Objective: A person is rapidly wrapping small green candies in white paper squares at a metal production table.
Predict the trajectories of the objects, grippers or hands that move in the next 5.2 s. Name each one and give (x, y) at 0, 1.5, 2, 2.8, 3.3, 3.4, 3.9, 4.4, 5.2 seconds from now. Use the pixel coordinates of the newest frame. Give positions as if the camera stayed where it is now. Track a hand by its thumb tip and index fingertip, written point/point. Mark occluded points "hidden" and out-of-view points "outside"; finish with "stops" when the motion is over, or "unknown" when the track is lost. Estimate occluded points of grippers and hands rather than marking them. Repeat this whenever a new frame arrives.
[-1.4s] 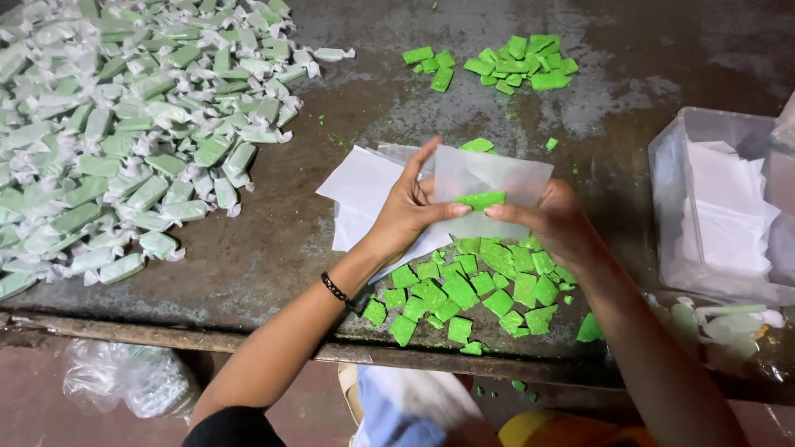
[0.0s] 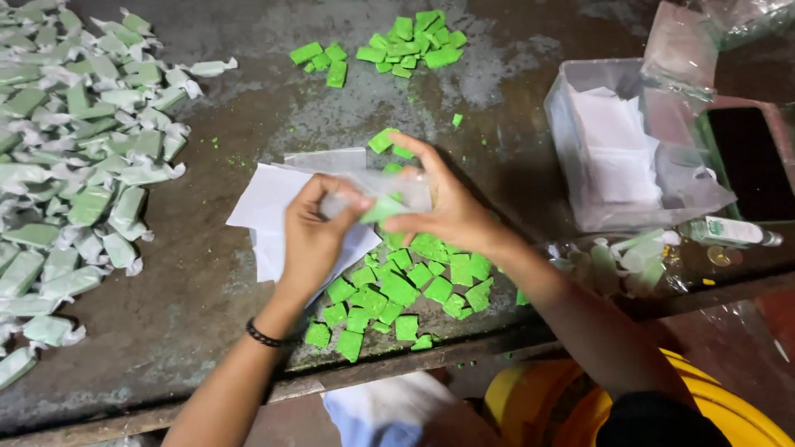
green candy piece: hidden (397, 174) (412, 154) (422, 152) (418, 151) (417, 150) (383, 183) (386, 190) (389, 195)
white paper wrapper: hidden (310, 213) (297, 207) (306, 177) (292, 175) (298, 181) (367, 173) (389, 178) (390, 187)
left hand: (375, 204)/(354, 180) (246, 178)/(214, 172) (242, 170)/(235, 180) (271, 172)/(267, 180) (254, 166)/(252, 166) (250, 166)/(254, 168) (343, 179)/(337, 164) (366, 189)/(361, 183) (381, 208)/(371, 191)
right hand: (396, 214)/(394, 140) (406, 178)/(409, 163) (419, 170)/(426, 155) (427, 165)/(435, 151) (426, 164)/(435, 154) (425, 163)/(436, 152) (396, 192)/(400, 173) (392, 182)/(406, 181) (401, 195)/(399, 186)

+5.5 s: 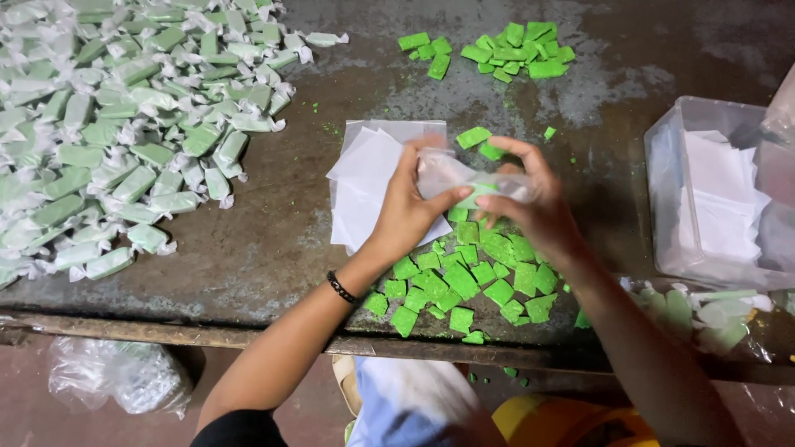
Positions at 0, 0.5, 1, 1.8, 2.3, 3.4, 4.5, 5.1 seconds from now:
white paper wrapper: (475, 181) (481, 185) (495, 199) hidden hidden hidden hidden hidden
green candy piece: (472, 137) (472, 137) (472, 137) (472, 137) (492, 157) (450, 177) (462, 171) (447, 187)
white paper wrapper: hidden hidden hidden (387, 163) (389, 158) (446, 172) (469, 161) (456, 171)
white paper wrapper: hidden hidden hidden hidden hidden (448, 222) (476, 226) (469, 230)
left hand: (476, 194)/(448, 145) (468, 202)/(470, 172) (477, 222)/(460, 226) (350, 158)/(338, 147) (346, 145)/(347, 131) (447, 175)/(439, 147) (432, 179)/(432, 129) (449, 173)/(424, 132)
right hand: (479, 205)/(492, 154) (504, 186)/(511, 182) (513, 182)/(523, 176) (527, 170)/(496, 163) (502, 165)/(497, 145) (457, 185)/(470, 143) (481, 177)/(477, 170) (448, 210)/(491, 143)

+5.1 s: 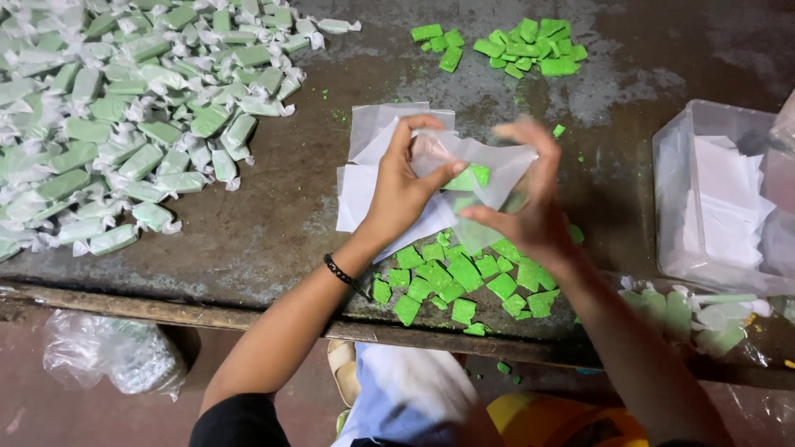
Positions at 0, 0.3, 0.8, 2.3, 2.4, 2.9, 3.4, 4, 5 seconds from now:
white paper wrapper: (472, 164) (459, 156) (480, 181) hidden hidden hidden hidden hidden hidden
green candy piece: (451, 58) (451, 58) (451, 58) (451, 58) (451, 58) (477, 75) (497, 179) stops
white paper wrapper: (482, 223) (486, 216) (490, 221) (511, 180) (541, 156) (605, 148) (508, 184) (486, 182) (494, 182)
left hand: (465, 165)/(443, 123) (452, 158)/(414, 96) (479, 186)/(469, 158) (442, 127)/(440, 115) (443, 100)/(440, 94) (459, 81)/(461, 81) (466, 187)/(450, 138) (458, 174)/(449, 159) (461, 204)/(472, 141)
right hand: (462, 203)/(509, 137) (487, 187)/(508, 169) (488, 185)/(502, 150) (537, 162)/(551, 154) (576, 144)/(591, 133) (621, 134)/(615, 136) (505, 174)/(502, 156) (506, 173)/(514, 158) (501, 183)/(503, 165)

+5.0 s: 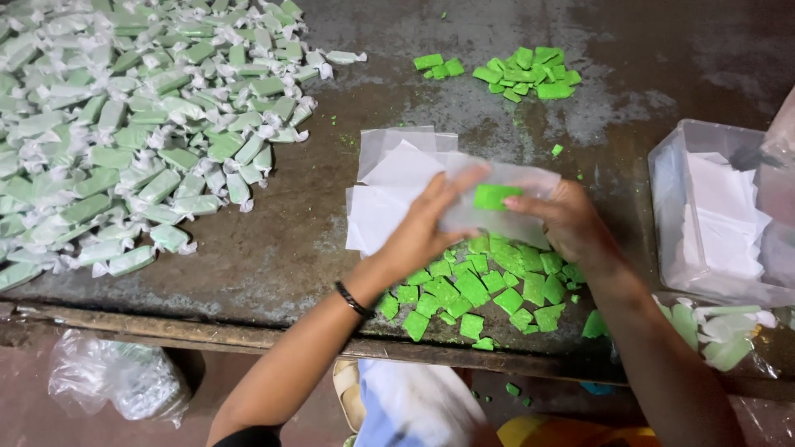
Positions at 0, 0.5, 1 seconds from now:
green candy piece: (497, 197) (478, 219) (483, 202)
white paper wrapper: (497, 201) (481, 206) (483, 202)
left hand: (466, 223)/(475, 163) (477, 214)/(451, 168) (475, 219)/(475, 193)
right hand: (504, 203)/(506, 185) (485, 220)/(494, 171) (505, 202)/(504, 198)

